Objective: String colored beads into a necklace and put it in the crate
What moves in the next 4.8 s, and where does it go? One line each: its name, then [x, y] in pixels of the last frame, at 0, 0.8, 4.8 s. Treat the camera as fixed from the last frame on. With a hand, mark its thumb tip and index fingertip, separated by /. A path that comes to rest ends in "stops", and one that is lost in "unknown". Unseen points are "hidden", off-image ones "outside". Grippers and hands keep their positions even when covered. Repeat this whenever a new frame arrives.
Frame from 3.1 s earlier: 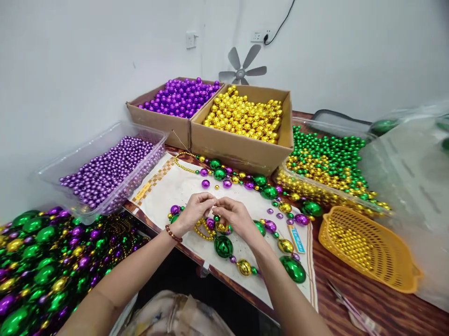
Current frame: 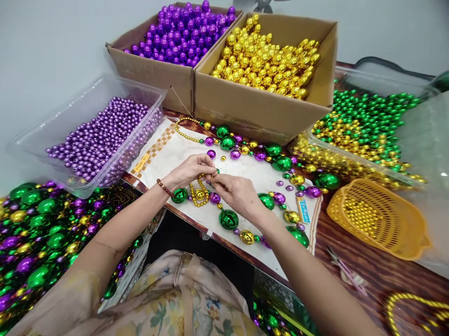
left hand: [218, 171]/[212, 169] [222, 173]/[219, 178] unknown

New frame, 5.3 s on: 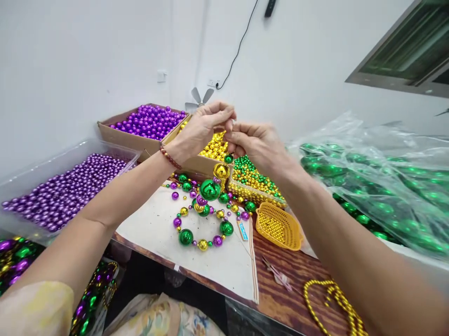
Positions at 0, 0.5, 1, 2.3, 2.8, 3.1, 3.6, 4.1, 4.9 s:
green, gold and purple bead necklace: [207, 201] [208, 207] [204, 213] [227, 136] [219, 200] [214, 214] [202, 216] [200, 225] [197, 229]
left hand: [229, 105]/[229, 112] [246, 157]/[247, 170] [235, 167]/[235, 167] outside [266, 120]/[256, 111] [248, 160]/[242, 158] [222, 175]/[216, 176] [222, 199]/[216, 199] [199, 209]/[195, 212]
right hand: [219, 131]/[227, 145] [217, 141]/[226, 154] [226, 146]/[229, 153] unknown

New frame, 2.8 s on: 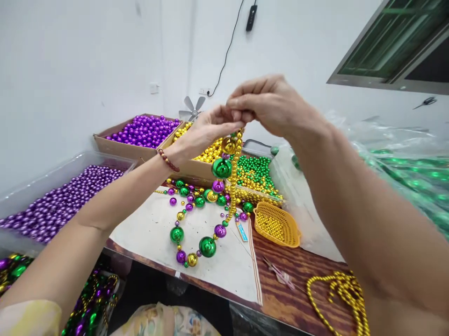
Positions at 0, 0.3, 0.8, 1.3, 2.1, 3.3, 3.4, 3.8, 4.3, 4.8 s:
green, gold and purple bead necklace: [210, 201] [208, 214] [198, 218] [197, 228] [194, 233] stops
left hand: [246, 123]/[237, 116] [237, 161]/[231, 159] [216, 177]/[209, 179] [216, 200]/[211, 201] [195, 212]/[192, 216] [199, 212]/[193, 212] [198, 209]/[191, 210] [198, 212]/[191, 211] [190, 211]/[188, 212] [190, 206]/[187, 209]
right hand: [228, 108]/[229, 114] [220, 145]/[227, 152] [225, 168]/[226, 173] [215, 203]/[208, 201] [199, 213]/[195, 225] [194, 200]/[192, 205] [194, 200]/[191, 206] [200, 216]/[200, 222] [193, 211]/[190, 212] [200, 208]/[199, 210]

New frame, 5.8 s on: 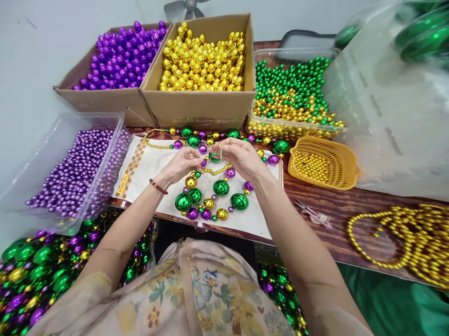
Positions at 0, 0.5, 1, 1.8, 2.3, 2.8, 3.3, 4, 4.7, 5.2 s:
pink thread snips: [313, 214] [313, 214] [313, 214] [313, 214] [313, 214] [313, 214] [308, 210] [206, 172] [204, 171] [324, 209]
left hand: [205, 160]/[199, 158] [200, 161]/[193, 162] [200, 165]/[192, 166] [193, 160]/[188, 162] [198, 163]/[192, 164] [201, 163]/[195, 162] [204, 157]/[196, 157] [201, 157]/[195, 159] [204, 158]/[197, 160] [209, 168]/[202, 168]
right hand: [220, 147]/[220, 148] [200, 161]/[199, 166] [199, 163]/[195, 165] [222, 161]/[223, 162] [217, 164]/[221, 164] [221, 155]/[221, 157] [318, 217]/[317, 217] [213, 175]/[209, 175] [210, 175]/[204, 174] [319, 205]/[313, 203]

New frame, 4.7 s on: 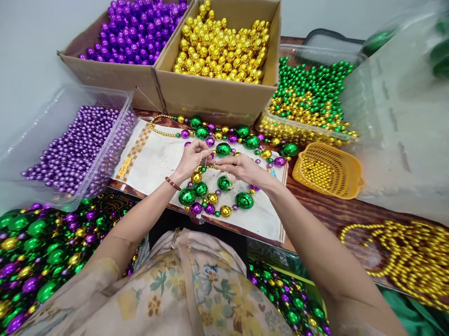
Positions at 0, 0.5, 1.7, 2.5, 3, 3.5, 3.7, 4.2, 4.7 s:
green, gold and purple bead necklace: [213, 189] [225, 188] [223, 186] [211, 184] [209, 184] [209, 183] [208, 182] [209, 182] [221, 179]
pink thread snips: [214, 163] [323, 214] stops
small blue glue tube with orange tip: [273, 173] [273, 173] [275, 177] [211, 160] [200, 162] hidden hidden hidden [212, 189]
left hand: [215, 150]/[207, 151] [220, 160]/[212, 160] [199, 179]/[193, 176] [191, 166]/[195, 161] [185, 168]/[190, 165] [185, 167]/[189, 165] [184, 168]/[188, 165] [187, 167]/[188, 165] [196, 178]/[199, 174]
right hand: [218, 168]/[211, 167] [321, 211]/[315, 208] [273, 180]/[270, 174] [208, 166]/[205, 166] [193, 155]/[203, 167] [191, 154]/[201, 165] [190, 155]/[201, 165] [191, 157]/[206, 164] [212, 174]/[207, 191]

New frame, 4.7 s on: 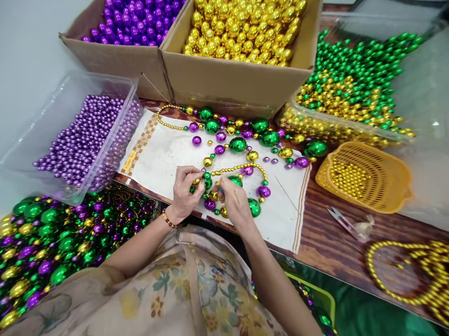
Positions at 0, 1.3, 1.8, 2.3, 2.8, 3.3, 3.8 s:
green, gold and purple bead necklace: [230, 182] [234, 183] [233, 184] [239, 182] [254, 186] [262, 184] [263, 184]
small blue glue tube with orange tip: [220, 191] [216, 191] [217, 191] [234, 193] [258, 188] [265, 191] hidden
left hand: [202, 179]/[206, 175] [205, 182]/[209, 178] [205, 181]/[209, 179] [217, 193]/[221, 190] [247, 192]/[243, 190] [253, 194]/[250, 191] [252, 193]/[249, 192]
right hand: [221, 176]/[214, 193] [224, 176]/[213, 192] [224, 177]/[213, 192] [240, 180]/[229, 198] [265, 174]/[253, 193] [277, 185]/[260, 195] [271, 184]/[259, 194]

